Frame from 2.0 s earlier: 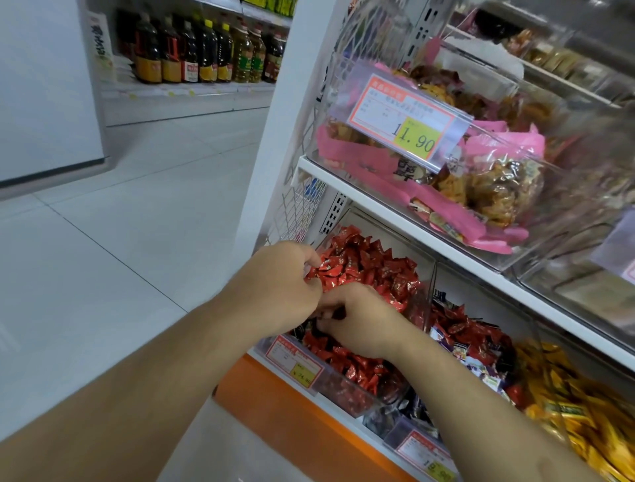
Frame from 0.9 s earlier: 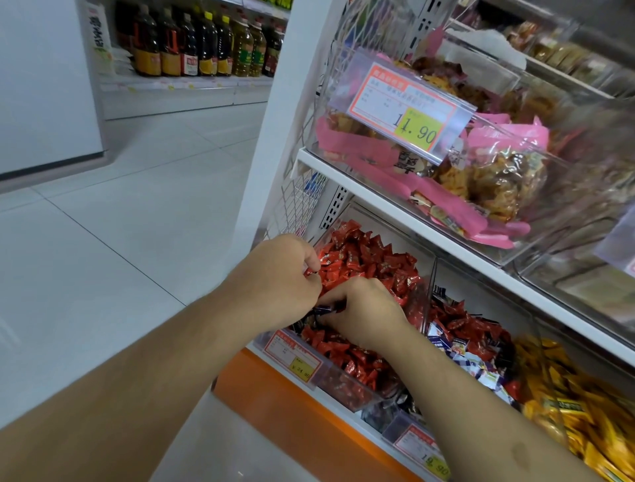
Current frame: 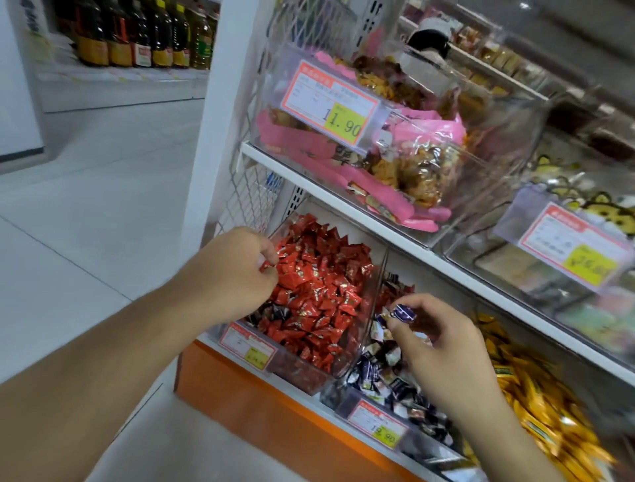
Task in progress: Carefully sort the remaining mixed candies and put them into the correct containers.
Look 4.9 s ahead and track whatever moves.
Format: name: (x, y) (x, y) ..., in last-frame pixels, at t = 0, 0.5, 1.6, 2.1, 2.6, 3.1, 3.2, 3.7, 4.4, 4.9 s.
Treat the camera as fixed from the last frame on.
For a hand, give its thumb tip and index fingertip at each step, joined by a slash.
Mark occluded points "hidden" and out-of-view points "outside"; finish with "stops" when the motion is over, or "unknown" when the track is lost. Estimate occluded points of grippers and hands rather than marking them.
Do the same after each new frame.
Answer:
purple and white wrapped candy: hidden hidden (283, 307) (296, 288) (440, 343) hidden hidden hidden hidden hidden
purple and white wrapped candy: hidden hidden hidden hidden hidden hidden hidden hidden (269, 302) (355, 311)
left hand: (275, 266)/(281, 258) (268, 263)/(280, 256) (270, 265)/(279, 263) (269, 264)/(280, 263) (275, 268)/(283, 267) (254, 253)/(279, 255) (255, 251)/(279, 251) (259, 251)/(277, 251) (261, 260)/(279, 254) (341, 298)/(348, 284)
right hand: (392, 319)/(393, 311) (293, 302)/(276, 292) (278, 310)/(279, 306) (304, 292)/(302, 286) (443, 351)/(449, 342) (298, 294)/(275, 285) (281, 300)/(257, 294) (256, 311)/(249, 303) (279, 295)/(276, 300) (369, 313)/(373, 308)

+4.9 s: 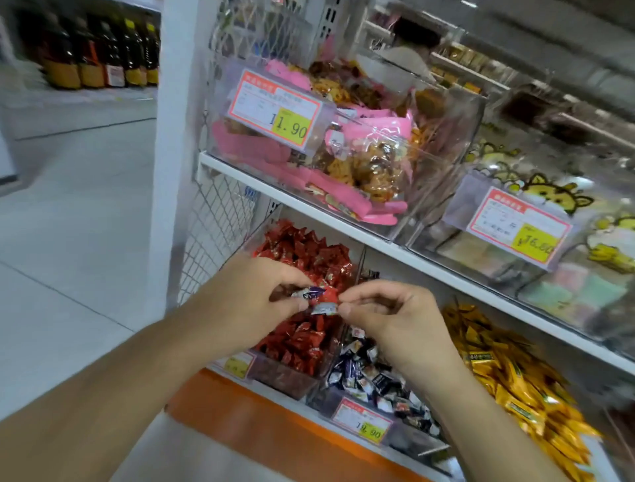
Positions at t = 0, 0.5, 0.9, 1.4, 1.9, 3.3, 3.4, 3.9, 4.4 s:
purple and white wrapped candy: hidden hidden hidden (235, 300) (277, 292) hidden hidden hidden hidden
purple and white wrapped candy: hidden hidden hidden hidden hidden (240, 309) (250, 295) hidden hidden
left hand: (312, 298)/(319, 284) (419, 349)/(406, 300) (280, 266)/(291, 249) (233, 241)/(243, 233) (244, 248)/(252, 242) (247, 252)/(248, 246) (247, 251)/(247, 244) stops
right hand: (340, 310)/(343, 305) (446, 355)/(438, 337) (399, 361)/(387, 339) (235, 301)/(238, 297) (298, 293)/(284, 293) (249, 310)/(250, 310) (258, 297)/(262, 299) (415, 340)/(422, 323) (239, 328)/(235, 332)

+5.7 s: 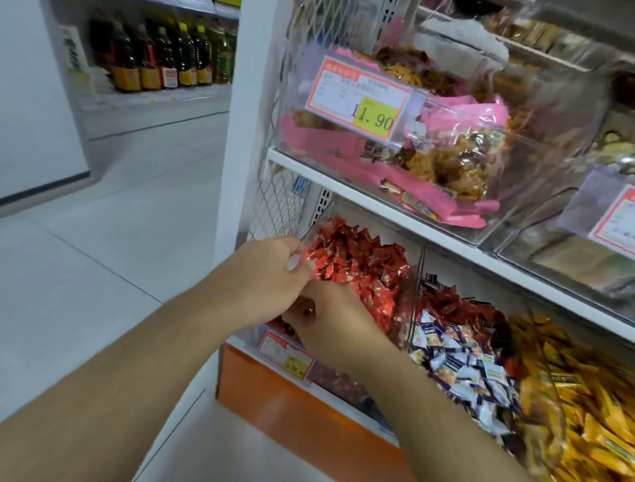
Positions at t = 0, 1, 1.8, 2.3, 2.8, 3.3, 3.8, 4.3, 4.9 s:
purple and white wrapped candy: hidden hidden hidden hidden (307, 300) (307, 295) (358, 307) (441, 327) hidden
left hand: (315, 255)/(313, 240) (312, 256)/(308, 245) (310, 255)/(306, 246) (313, 254)/(310, 245) (305, 252)/(312, 248) stops
right hand: (293, 310)/(286, 316) (315, 322)/(299, 302) (315, 313)/(304, 314) (354, 288)/(356, 291) (468, 341)/(463, 319) (319, 299)/(304, 282) (327, 292)/(307, 295) (462, 336)/(453, 328) (326, 313)/(315, 308)

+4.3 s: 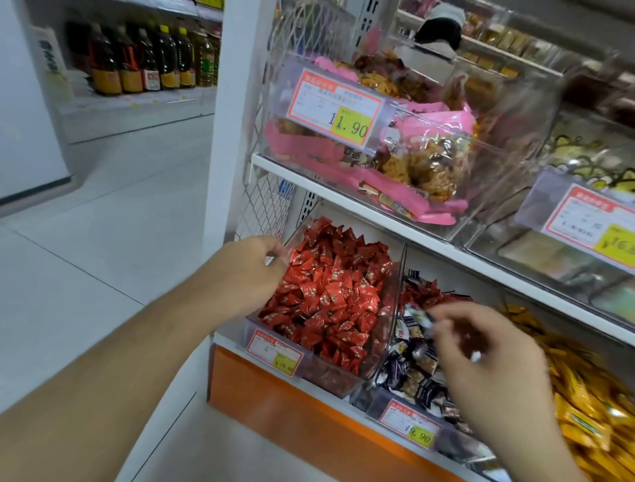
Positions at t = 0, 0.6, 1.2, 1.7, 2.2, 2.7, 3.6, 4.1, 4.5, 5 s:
left hand: (290, 253)/(296, 256) (293, 258)/(295, 252) (296, 262)/(294, 250) (298, 266)/(298, 255) (298, 264)/(295, 251) (297, 266)/(293, 251) stops
right hand: (439, 326)/(430, 319) (312, 310)/(302, 306) (374, 299)/(374, 304) (378, 306)/(362, 296) (342, 300)/(322, 300) (329, 317)/(314, 308) (452, 314)/(447, 301) (324, 315)/(316, 305) (337, 310)/(308, 292) (342, 307)/(311, 300)

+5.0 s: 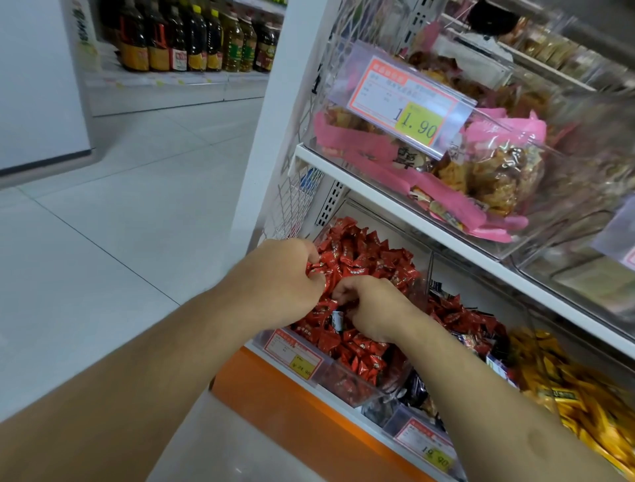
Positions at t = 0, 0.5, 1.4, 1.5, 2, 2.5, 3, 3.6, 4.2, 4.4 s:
left hand: (325, 271)/(323, 255) (325, 271)/(323, 254) (327, 271)/(325, 258) (327, 269)/(323, 256) (327, 267)/(323, 255) (313, 263)/(321, 256) (320, 267)/(323, 255) stops
right hand: (362, 313)/(331, 302) (360, 317)/(338, 306) (432, 332)/(412, 305) (369, 314)/(341, 296) (344, 331)/(322, 285) (353, 312)/(325, 295) (338, 312)/(330, 314) (324, 315)/(326, 312) (334, 312)/(337, 315) (338, 310)/(345, 301)

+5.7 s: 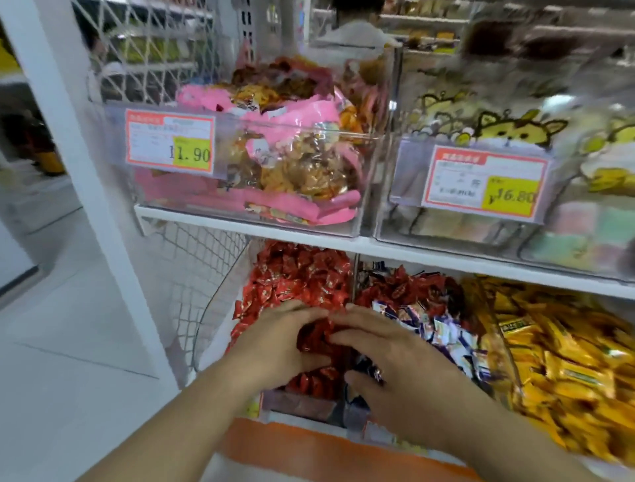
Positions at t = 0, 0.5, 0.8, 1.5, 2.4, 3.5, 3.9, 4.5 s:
left hand: (336, 362)/(331, 308) (295, 326)/(301, 321) (287, 320)/(293, 293) (311, 344)/(319, 332) (298, 304)/(305, 294) (291, 336)/(296, 334) (311, 333)/(320, 328) (292, 338)/(304, 321)
right hand: (341, 368)/(324, 324) (352, 366)/(330, 335) (354, 365)/(328, 336) (353, 365)/(325, 337) (345, 345)/(337, 296) (345, 363)/(327, 325) stops

